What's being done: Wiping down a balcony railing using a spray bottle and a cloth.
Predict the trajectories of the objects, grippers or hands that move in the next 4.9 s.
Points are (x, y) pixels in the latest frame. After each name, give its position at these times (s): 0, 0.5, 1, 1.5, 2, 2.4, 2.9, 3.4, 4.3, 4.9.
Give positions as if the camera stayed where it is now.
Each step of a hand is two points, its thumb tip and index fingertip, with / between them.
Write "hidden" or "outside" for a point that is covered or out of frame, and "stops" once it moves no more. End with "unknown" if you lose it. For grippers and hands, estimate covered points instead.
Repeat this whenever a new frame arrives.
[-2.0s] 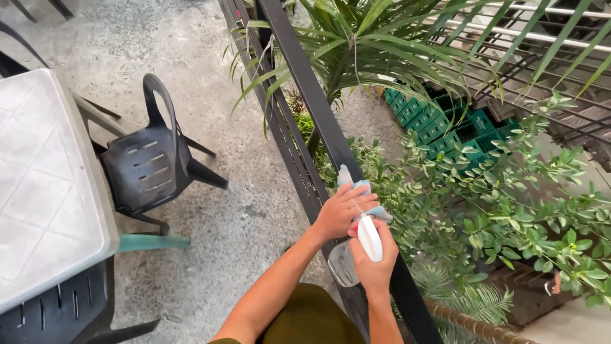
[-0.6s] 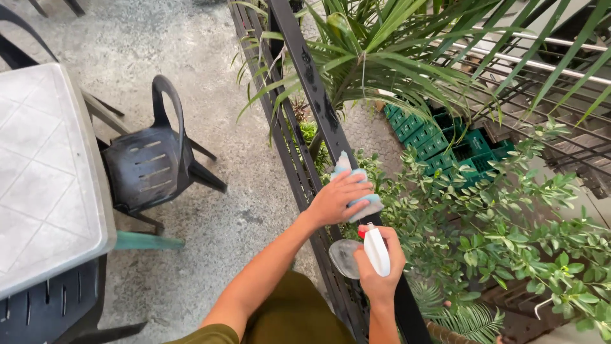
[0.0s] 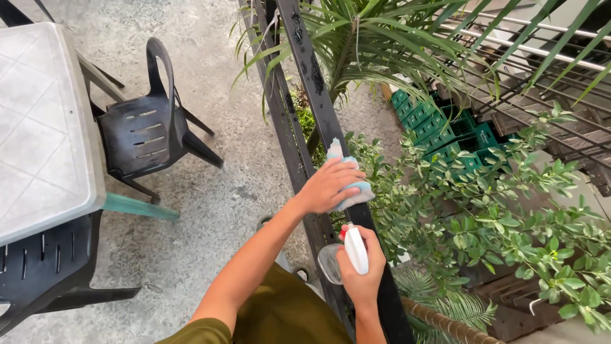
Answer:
clear spray bottle with white and red trigger head: (345, 257) (327, 178) (306, 119) (316, 156) (323, 171) (311, 123) (282, 93) (277, 135) (267, 129) (274, 128)
blue and white striped cloth: (347, 178) (321, 103) (300, 38) (315, 91) (325, 114) (304, 47) (296, 39) stops
left hand: (356, 192)/(361, 180) (331, 107)/(336, 102) (309, 34)/(314, 32) (324, 101)/(330, 95) (334, 126)/(332, 115) (311, 50)/(314, 46) (330, 44)/(339, 36) (311, 23)/(324, 14) (328, 71)/(331, 69) (323, 57)/(322, 57)
right hand: (342, 253)/(349, 230) (324, 174)/(333, 154) (303, 117)/(313, 99) (314, 154)/(322, 135) (320, 165)/(327, 147) (310, 117)/(317, 99) (276, 103)/(274, 80) (268, 142)/(266, 129) (260, 135)/(258, 122) (265, 129)/(263, 119)

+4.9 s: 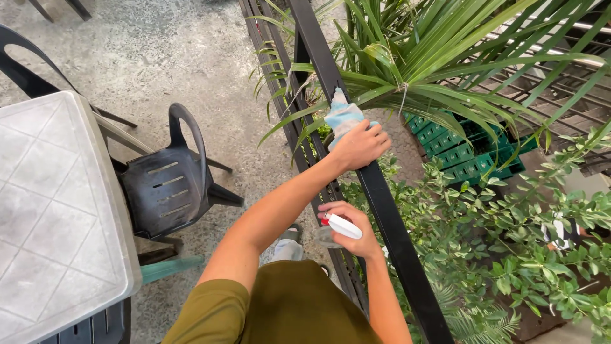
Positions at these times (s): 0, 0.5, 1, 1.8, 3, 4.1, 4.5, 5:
clear spray bottle with white and red trigger head: (337, 230) (327, 237) (346, 217) (356, 212) (369, 222) (392, 279) (371, 230) (347, 178)
blue and white striped cloth: (346, 119) (346, 119) (347, 113) (345, 111) (340, 96) (377, 178) (355, 127) (322, 36)
left hand: (381, 142)/(380, 142) (331, 87)/(347, 79) (372, 135)/(372, 130) (373, 136)/(372, 130) (375, 111)/(373, 110) (396, 188)/(401, 171) (371, 136)/(375, 132) (330, 40)/(332, 30)
right hand: (328, 232)/(324, 220) (321, 246)/(317, 233) (335, 220)/(336, 207) (352, 204)/(348, 186) (364, 214)/(363, 196) (388, 276)/(388, 252) (367, 228)/(368, 206) (345, 176)/(350, 156)

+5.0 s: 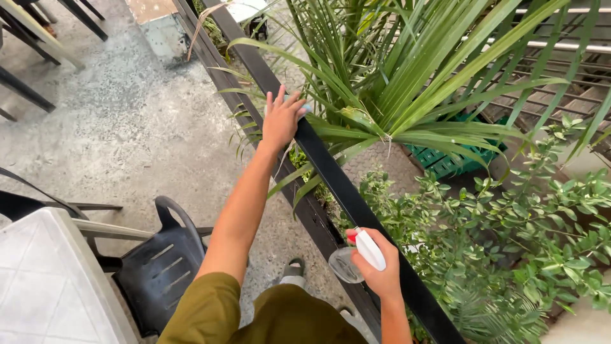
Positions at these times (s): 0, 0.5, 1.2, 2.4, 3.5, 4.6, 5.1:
clear spray bottle with white and red trigger head: (358, 258) (385, 297) (404, 321) (359, 253) (402, 308) (354, 254) (421, 335)
blue and white striped cloth: (296, 108) (359, 206) (379, 226) (292, 105) (380, 226) (292, 105) (378, 222)
left hand: (305, 111)/(304, 100) (380, 231)/(389, 221) (396, 241)/(388, 226) (308, 110)/(303, 106) (393, 243)/(388, 232) (324, 121)/(320, 128) (404, 242)/(397, 240)
right hand: (355, 256)/(355, 233) (382, 296)/(379, 269) (400, 320)/(394, 293) (355, 252)/(352, 229) (398, 306)/(393, 279) (351, 254)/(349, 230) (415, 333)/(413, 308)

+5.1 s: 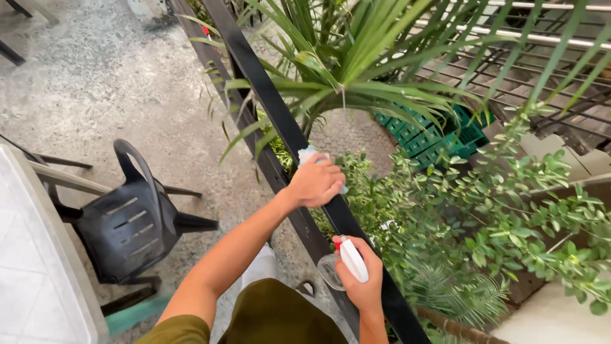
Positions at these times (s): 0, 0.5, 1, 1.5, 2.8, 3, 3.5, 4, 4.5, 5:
clear spray bottle with white and red trigger head: (344, 266) (351, 280) (318, 213) (288, 176) outside outside (353, 331) (343, 340) outside outside
blue and white striped cloth: (318, 165) (323, 170) (288, 114) (267, 82) outside outside (331, 200) (348, 226) outside outside
left hand: (339, 184)/(336, 185) (333, 173)/(330, 172) (290, 114)/(293, 111) (270, 79)/(273, 79) outside outside (333, 206)/(335, 192) (348, 241)/(361, 226) outside outside
right hand: (339, 265)/(339, 242) (344, 284)/(342, 259) (314, 213)/(313, 191) (283, 177)/(284, 156) outside outside (342, 323)/(357, 308) (334, 330)/(354, 319) outside outside

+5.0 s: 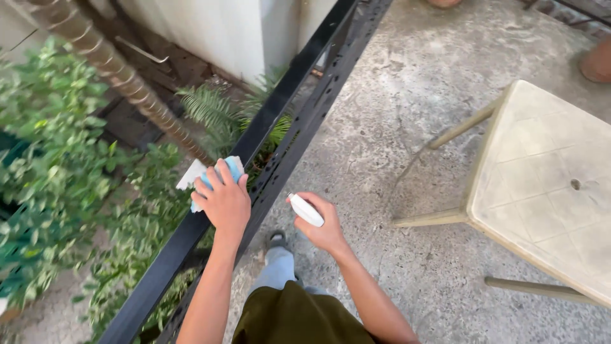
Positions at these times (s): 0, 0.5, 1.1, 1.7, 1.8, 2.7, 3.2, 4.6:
clear spray bottle with white and red trigger head: (305, 215) (321, 127) (414, 74) (493, 24) (494, 14) outside outside outside
blue and white striped cloth: (219, 179) (290, 86) (396, 21) (471, 6) outside outside outside outside
left hand: (246, 172)/(218, 160) (308, 99)/(294, 67) (404, 3)/outside outside outside outside outside outside
right hand: (296, 221)/(289, 202) (312, 129)/(311, 110) (404, 74)/(407, 63) (485, 26)/(487, 12) (488, 16)/(490, 3) outside outside outside

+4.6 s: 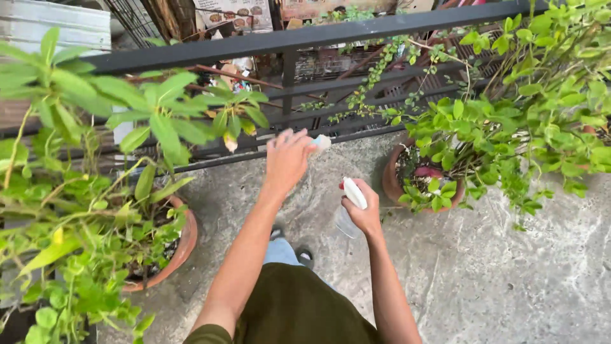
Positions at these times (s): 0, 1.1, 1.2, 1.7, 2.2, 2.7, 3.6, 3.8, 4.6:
clear spray bottle with white and red trigger head: (351, 204) (355, 121) (362, 117) (376, 83) (377, 79) (344, 75) (379, 80) (393, 81) (357, 84)
blue and white striped cloth: (315, 143) (313, 109) (317, 94) (342, 64) (307, 38) (305, 48) (326, 38) (339, 33) (340, 30)
left hand: (313, 146)/(311, 143) (319, 95)/(319, 96) (319, 89)/(318, 82) (350, 40)/(344, 56) outside (287, 32)/(276, 43) (335, 31)/(322, 22) (352, 22)/(343, 6) (291, 16)/(292, 19)
right hand: (342, 202)/(341, 186) (348, 127)/(342, 116) (355, 122)/(348, 116) (368, 90)/(359, 75) (370, 84)/(365, 74) (333, 71)/(327, 53) (374, 78)/(367, 62) (387, 78)/(381, 63) (349, 84)/(347, 79)

